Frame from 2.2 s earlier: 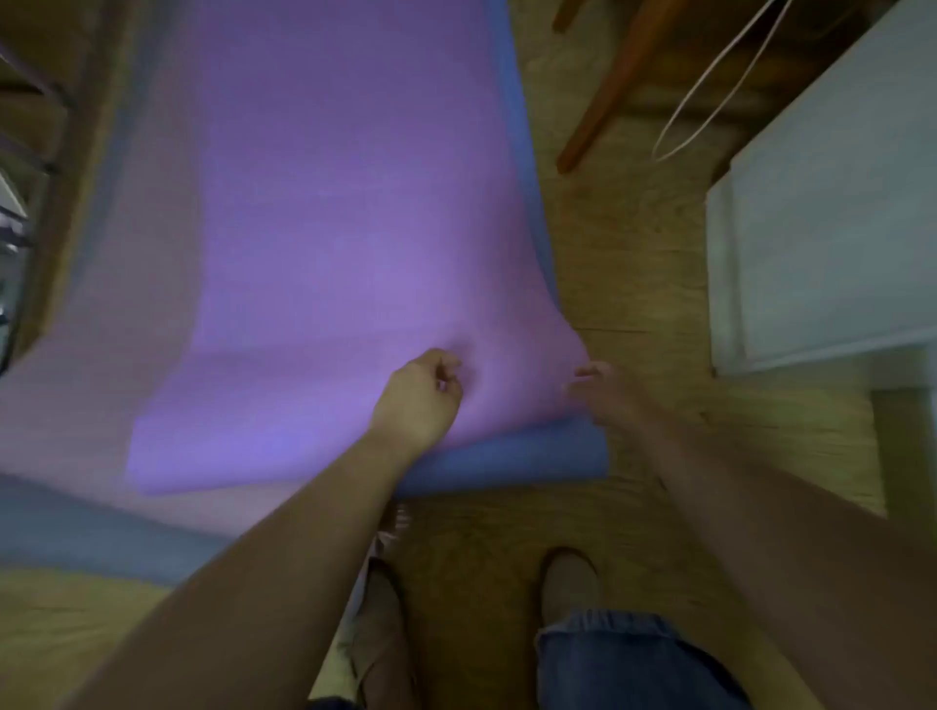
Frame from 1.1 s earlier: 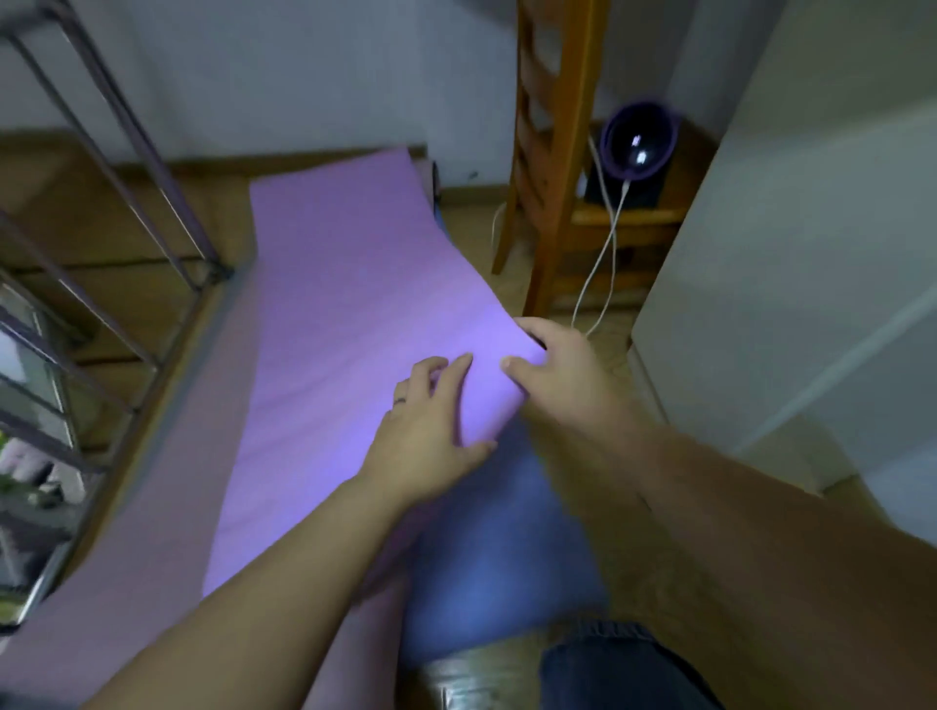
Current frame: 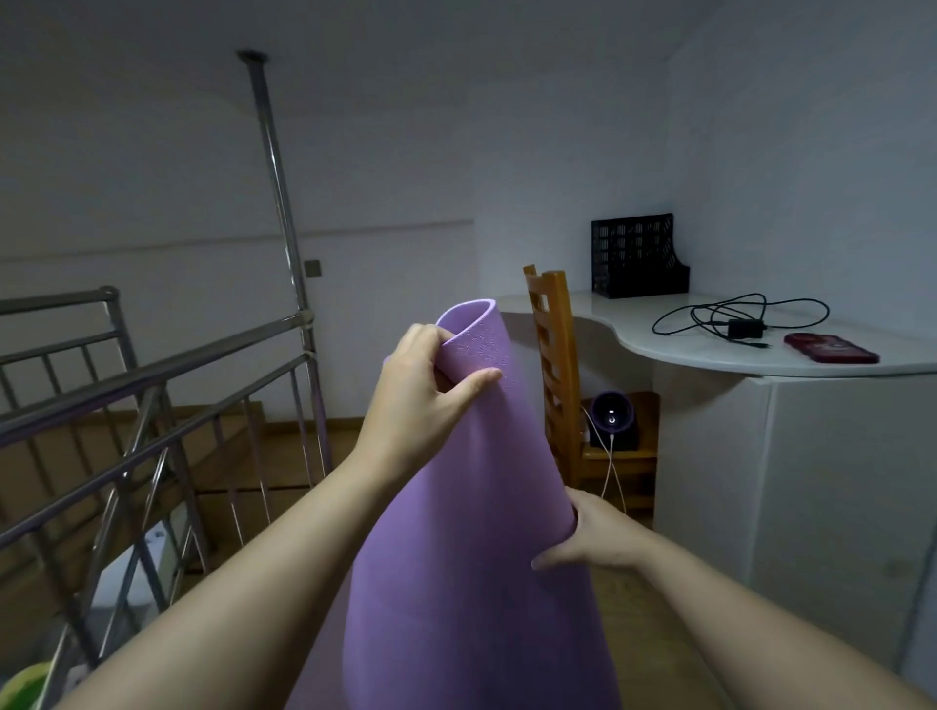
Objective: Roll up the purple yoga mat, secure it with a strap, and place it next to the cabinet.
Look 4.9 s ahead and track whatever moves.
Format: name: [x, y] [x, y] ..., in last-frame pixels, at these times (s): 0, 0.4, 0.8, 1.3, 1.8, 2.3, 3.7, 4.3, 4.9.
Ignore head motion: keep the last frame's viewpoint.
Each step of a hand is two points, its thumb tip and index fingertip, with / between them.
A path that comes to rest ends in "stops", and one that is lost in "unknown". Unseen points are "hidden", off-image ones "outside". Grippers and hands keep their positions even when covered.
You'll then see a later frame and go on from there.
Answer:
purple yoga mat: [468, 534] [520, 436] [528, 506] [487, 619] [471, 688] outside outside outside outside
left hand: [491, 368]/[460, 366] [428, 365]/[413, 363] [379, 464]/[285, 410] [439, 676]/[452, 624] outside outside outside outside outside
right hand: [527, 571]/[523, 503] [629, 343]/[616, 322] [574, 441]/[557, 440] [544, 658]/[528, 633] outside outside outside outside outside

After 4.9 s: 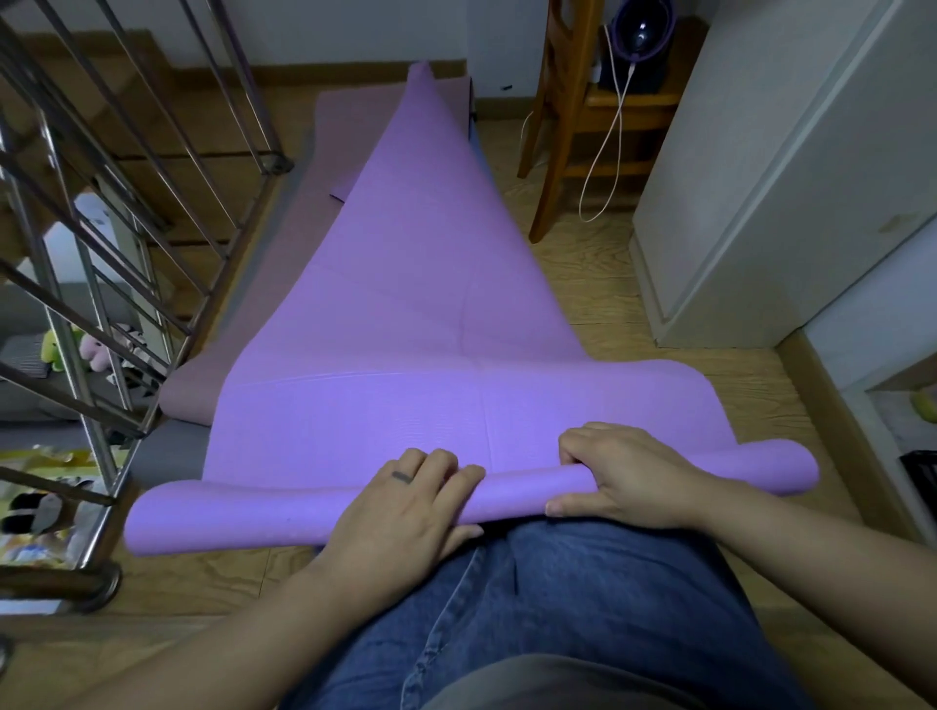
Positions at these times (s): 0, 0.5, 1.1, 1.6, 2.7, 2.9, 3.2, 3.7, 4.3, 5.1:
purple yoga mat: [461, 373] [458, 357] [456, 347] [431, 364] [436, 361] [424, 342] [434, 376] [432, 376] [429, 366] [441, 389]
left hand: [477, 524]/[464, 480] [479, 486]/[474, 449] [487, 431]/[475, 424] [462, 520]/[465, 466] [441, 512]/[453, 450] [453, 463]/[459, 412] [465, 556]/[476, 498] [464, 517]/[473, 458] [454, 485]/[464, 429] [471, 566]/[477, 492]
right hand: [540, 507]/[568, 470] [531, 483]/[567, 455] [520, 456]/[557, 412] [540, 501]/[551, 450] [554, 480]/[557, 432] [559, 463]/[566, 406] [571, 536]/[567, 465] [547, 517]/[549, 456] [533, 485]/[519, 428] [568, 548]/[544, 487]

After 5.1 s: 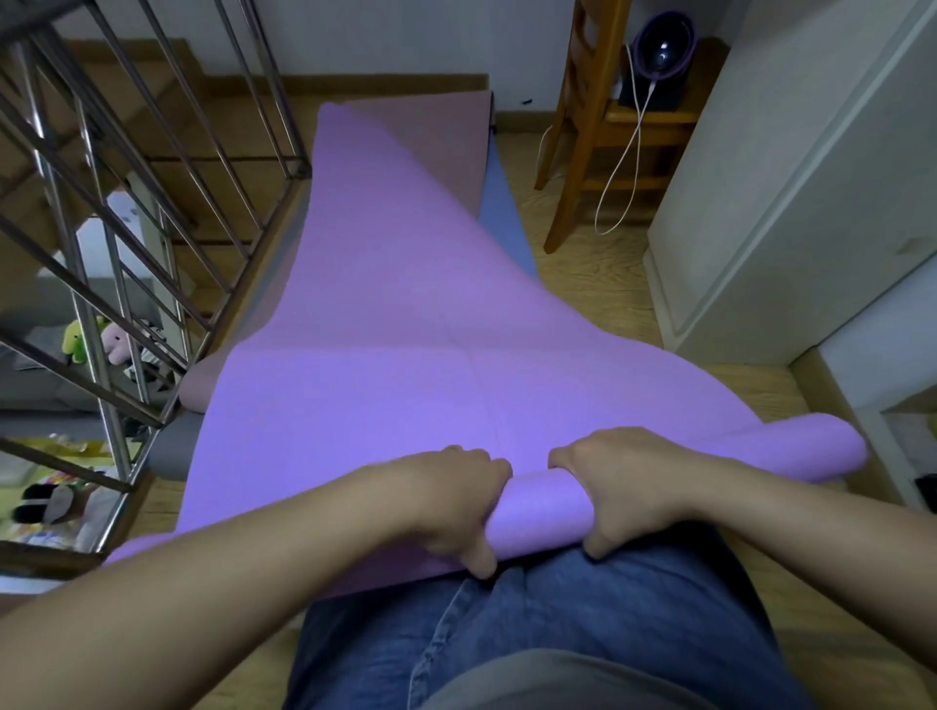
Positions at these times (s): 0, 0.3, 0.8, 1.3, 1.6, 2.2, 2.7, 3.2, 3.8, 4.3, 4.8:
purple yoga mat: [461, 388] [458, 390] [465, 381] [464, 372] [469, 390] [454, 397] [448, 387] [451, 373] [444, 381] [463, 412] [464, 396]
left hand: [485, 561]/[493, 490] [489, 545]/[496, 473] [493, 516]/[505, 445] [495, 481]/[503, 414] [477, 550]/[492, 465] [485, 540]/[482, 455] [483, 501]/[482, 425] [483, 471]/[477, 401] [484, 485]/[480, 414] [499, 556]/[489, 467] [498, 527]/[486, 442]
right hand: [581, 547]/[559, 487] [571, 525]/[546, 462] [556, 506]/[531, 440] [544, 491]/[527, 427] [534, 535]/[524, 464] [520, 531]/[504, 454] [509, 496]/[507, 429] [504, 468]/[499, 403] [513, 491]/[503, 427] [529, 559]/[514, 474] [511, 523]/[510, 442]

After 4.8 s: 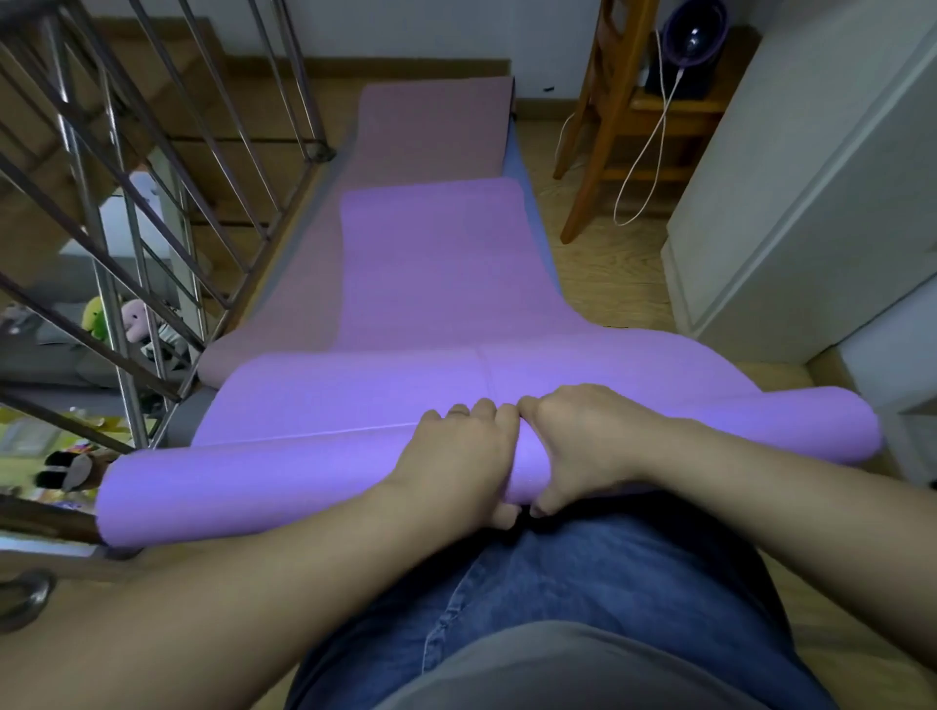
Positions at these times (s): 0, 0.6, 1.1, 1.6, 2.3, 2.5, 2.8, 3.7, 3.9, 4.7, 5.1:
purple yoga mat: [483, 373] [477, 356] [480, 361] [493, 389] [495, 373] [490, 366] [484, 357] [499, 374] [492, 374] [497, 352] [507, 368]
left hand: [512, 502]/[503, 420] [509, 467]/[492, 394] [498, 490]/[501, 407] [510, 548]/[509, 459] [504, 506]/[491, 426] [491, 481]/[501, 398] [490, 469]/[493, 391] [513, 497]/[504, 413] [503, 491]/[509, 397] [512, 455]/[499, 374] [504, 442]/[497, 358]
right hand: [526, 498]/[527, 420] [525, 476]/[517, 400] [528, 492]/[521, 421] [526, 551]/[522, 462] [517, 504]/[515, 416] [519, 485]/[524, 407] [522, 465]/[522, 395] [537, 516]/[534, 436] [531, 505]/[528, 427] [523, 461]/[522, 374] [531, 457]/[526, 374]

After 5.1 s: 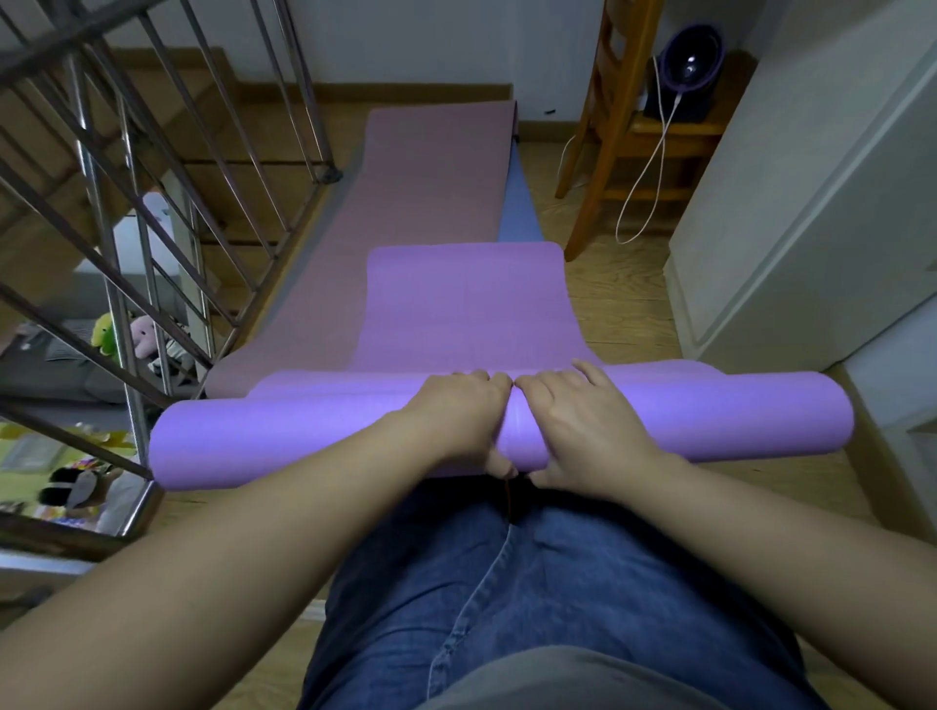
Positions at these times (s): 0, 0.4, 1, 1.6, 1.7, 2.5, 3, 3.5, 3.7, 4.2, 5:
purple yoga mat: [512, 388] [523, 416] [530, 426] [519, 417] [524, 417] [533, 395] [536, 444] [538, 437] [529, 426] [525, 404] [537, 489]
left hand: [510, 462]/[503, 378] [514, 496]/[509, 408] [516, 515]/[511, 416] [519, 472]/[501, 387] [515, 475]/[505, 383] [511, 434]/[513, 342] [520, 505]/[514, 410] [496, 520]/[506, 394] [506, 466]/[517, 372] [500, 452]/[509, 363] [519, 554]/[530, 441]
right hand: [537, 477]/[531, 394] [536, 507]/[535, 426] [532, 515]/[527, 413] [531, 487]/[527, 391] [525, 478]/[522, 382] [550, 454]/[534, 356] [554, 532]/[542, 420] [531, 487]/[532, 385] [550, 501]/[542, 404] [559, 469]/[545, 385] [561, 576]/[545, 464]

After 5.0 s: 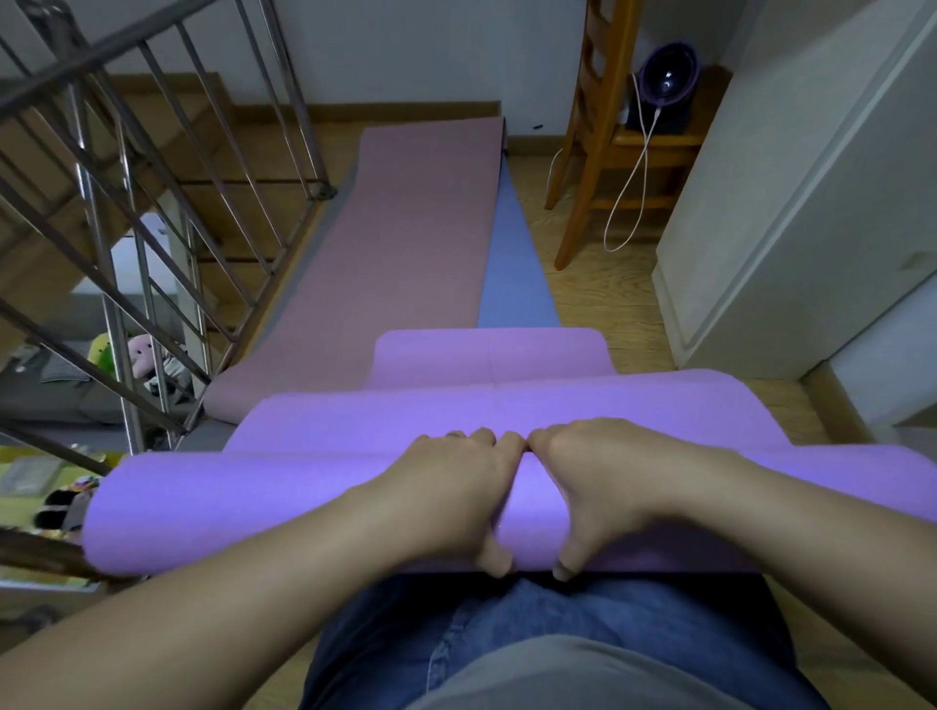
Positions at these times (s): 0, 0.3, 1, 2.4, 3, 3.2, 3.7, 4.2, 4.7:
purple yoga mat: [527, 483] [517, 455] [509, 438] [534, 454] [511, 432] [521, 423] [516, 419] [521, 437] [521, 427]
left hand: [510, 545]/[520, 438] [522, 508]/[514, 431] [510, 485]/[495, 392] [517, 504]/[510, 417] [511, 476]/[499, 386] [498, 475]/[502, 371] [494, 457]/[499, 355] [509, 485]/[511, 400] [500, 508]/[510, 402]
right hand: [550, 563]/[534, 460] [531, 539]/[521, 421] [530, 517]/[526, 408] [547, 519]/[534, 426] [529, 504]/[518, 390] [524, 473]/[515, 365] [540, 480]/[526, 370] [548, 503]/[521, 393] [537, 513]/[521, 402]

